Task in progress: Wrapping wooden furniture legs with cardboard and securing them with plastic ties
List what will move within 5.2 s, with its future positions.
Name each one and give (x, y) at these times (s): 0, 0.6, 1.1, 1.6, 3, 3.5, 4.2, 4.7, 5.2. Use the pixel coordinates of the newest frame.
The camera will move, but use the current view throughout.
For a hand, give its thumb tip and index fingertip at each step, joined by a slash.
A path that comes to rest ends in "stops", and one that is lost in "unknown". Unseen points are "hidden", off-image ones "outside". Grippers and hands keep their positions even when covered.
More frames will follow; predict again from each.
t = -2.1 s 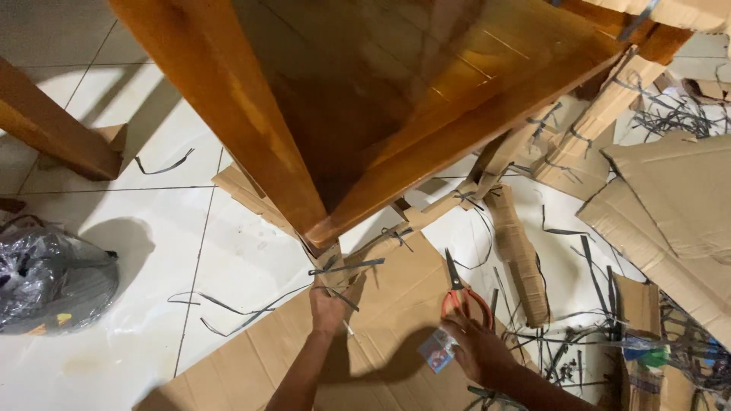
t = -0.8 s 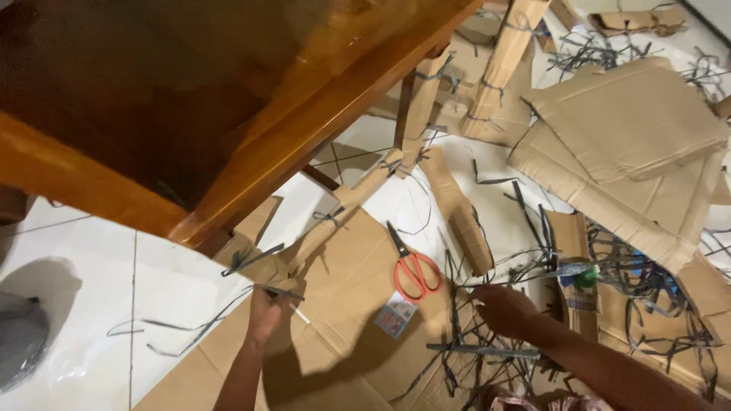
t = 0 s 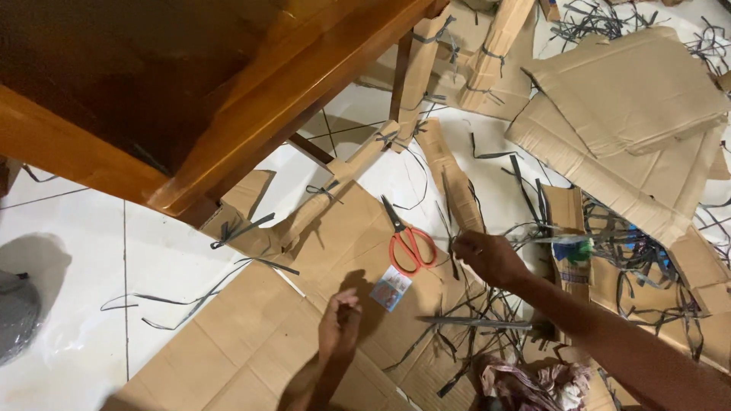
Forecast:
long black plastic string: (537, 241) (537, 241) (511, 249) (505, 253) (551, 297) (490, 277) (425, 260) (395, 261) (408, 269)
left hand: (359, 314)/(357, 296) (367, 331)/(371, 315) (372, 333)/(371, 317) (374, 337)/(377, 318) (410, 379)/(411, 368) (315, 321)/(320, 321) (269, 303)/(280, 305) (256, 309)/(247, 306) (367, 287)/(370, 276)
right hand: (455, 251)/(457, 251) (469, 321)/(458, 316) (462, 258)/(458, 252) (447, 275)/(446, 270) (447, 373)/(448, 367) (489, 290)/(489, 287) (439, 264)/(439, 269) (430, 255)/(428, 255) (383, 278)/(385, 278)

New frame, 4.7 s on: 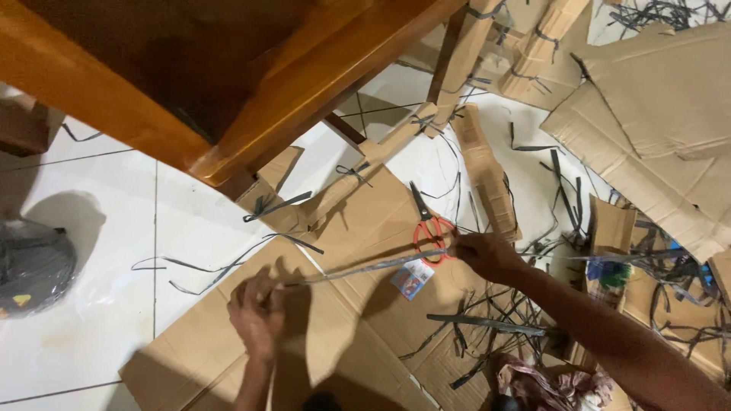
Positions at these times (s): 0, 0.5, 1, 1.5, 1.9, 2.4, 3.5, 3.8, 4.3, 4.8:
red-handled scissors: (428, 225) (428, 225) (428, 225) (454, 206) (432, 309) (422, 338) (407, 337) (409, 333) (407, 328) (406, 327)
long black plastic string: (440, 252) (468, 261) (484, 263) (466, 261) (483, 255) (480, 269) (470, 274) stops
left hand: (278, 285)/(270, 282) (389, 277)/(394, 267) (371, 277)/(373, 273) (369, 279)/(372, 274) (374, 282)/(376, 280) (374, 297)/(374, 296) (381, 310)/(384, 311) stops
right hand: (457, 253)/(454, 253) (407, 270)/(409, 271) (435, 251)/(442, 232) (462, 229)/(458, 221) (435, 314)/(428, 318) (425, 350)/(417, 351) (410, 347)/(402, 349) (410, 338)/(404, 345) (405, 330)/(407, 345) (401, 332)/(398, 340)

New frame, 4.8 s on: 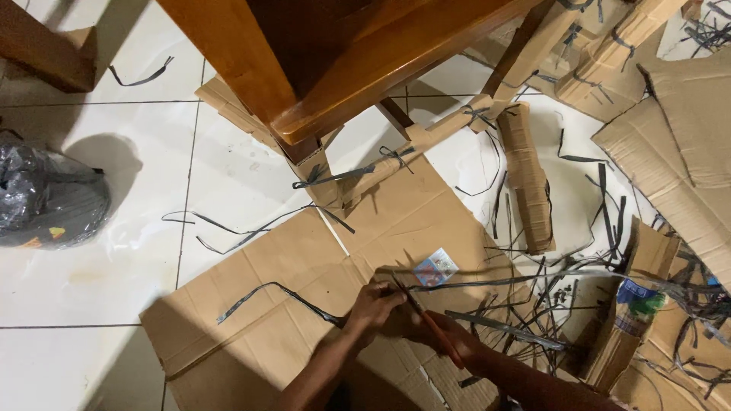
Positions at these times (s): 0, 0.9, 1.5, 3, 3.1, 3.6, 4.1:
red-handled scissors: (426, 320) (466, 268) (472, 276) stops
long black plastic string: (508, 280) (548, 253) stops
short black plastic tie: hidden (360, 299) (374, 270) (381, 291) (378, 291) (376, 291) (388, 291)
left hand: (400, 299)/(404, 295) (391, 284)/(384, 280) (346, 264)/(351, 268) (376, 285)/(375, 285) (375, 285)/(372, 288) (372, 292)/(371, 289) (380, 290)/(379, 291)
right hand: (420, 324)/(414, 331) (459, 283)/(464, 277) (396, 272)/(394, 279) (386, 296)/(383, 299) (384, 296)/(381, 297) (378, 290)/(381, 290) (388, 280)/(394, 290)

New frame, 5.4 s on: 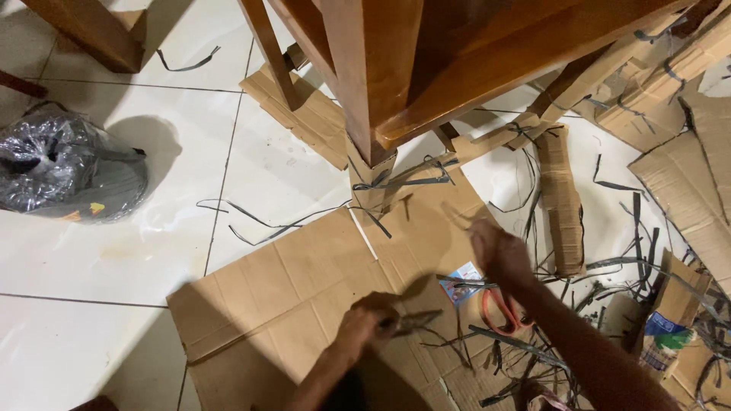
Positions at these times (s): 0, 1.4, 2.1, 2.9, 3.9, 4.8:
short black plastic tie: (417, 320) (411, 210) (374, 218) (365, 214) (354, 252) (358, 231)
left hand: (402, 322)/(405, 306) (368, 238)/(351, 214) (345, 200)/(353, 183) (335, 220)/(340, 226) (356, 247)/(358, 246) (358, 255)/(361, 251)
right hand: (471, 231)/(460, 214) (435, 223)/(427, 219) (393, 214)/(389, 207) (390, 225)/(380, 226) (361, 286)/(358, 277) (363, 245)/(360, 242)

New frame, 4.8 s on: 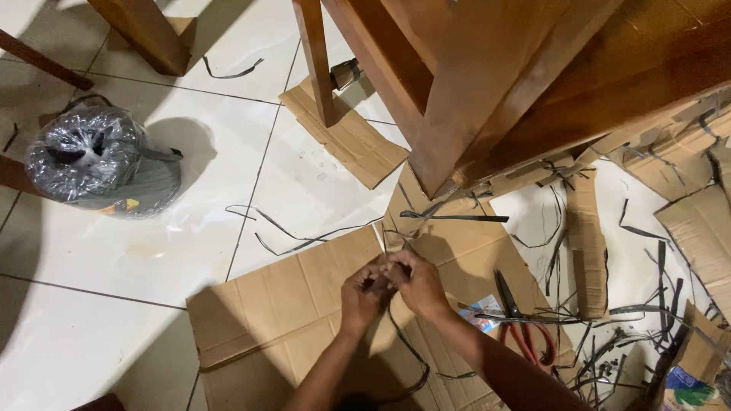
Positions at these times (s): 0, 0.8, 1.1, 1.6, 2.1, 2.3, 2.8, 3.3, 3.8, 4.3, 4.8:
short black plastic tie: (391, 253) (393, 269) (394, 269) (390, 260) (385, 248) (382, 248) (379, 244) (384, 250) (382, 245) (384, 238) (393, 237)
left hand: (389, 278)/(392, 274) (389, 255)/(392, 261) (390, 256)/(392, 260) (388, 254)/(388, 263) (371, 267)/(374, 281) (366, 249)/(372, 264) (358, 236)/(383, 249) (380, 265)/(389, 260) (372, 248)/(371, 253) (370, 228)/(371, 235) (363, 213)/(365, 224)
right hand: (393, 268)/(390, 264) (413, 319)/(414, 319) (412, 306)/(412, 313) (402, 273)/(400, 272) (397, 256)/(387, 251) (393, 260)/(386, 255) (390, 256)/(388, 264) (391, 260)/(389, 264) (397, 259)/(395, 254) (400, 264)/(393, 256) (415, 266)/(405, 259)

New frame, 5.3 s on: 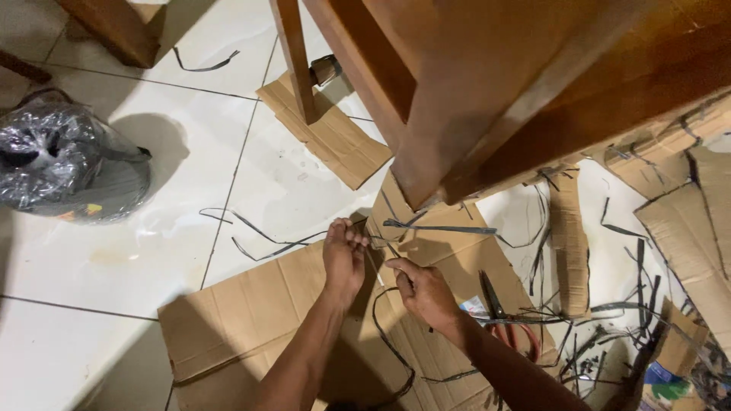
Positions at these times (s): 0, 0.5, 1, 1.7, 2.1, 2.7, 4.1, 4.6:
left hand: (340, 219)/(350, 222) (364, 197)/(371, 211) (353, 212)/(362, 225) (355, 245)/(368, 252) (349, 239)/(362, 241) (371, 247)/(372, 251) (372, 253)/(372, 248) (374, 257)/(379, 256)
right hand: (402, 277)/(390, 268) (405, 272)/(393, 267) (414, 272)/(404, 265) (400, 274)/(385, 258) (379, 260)/(373, 253) (380, 254)/(377, 252) stops

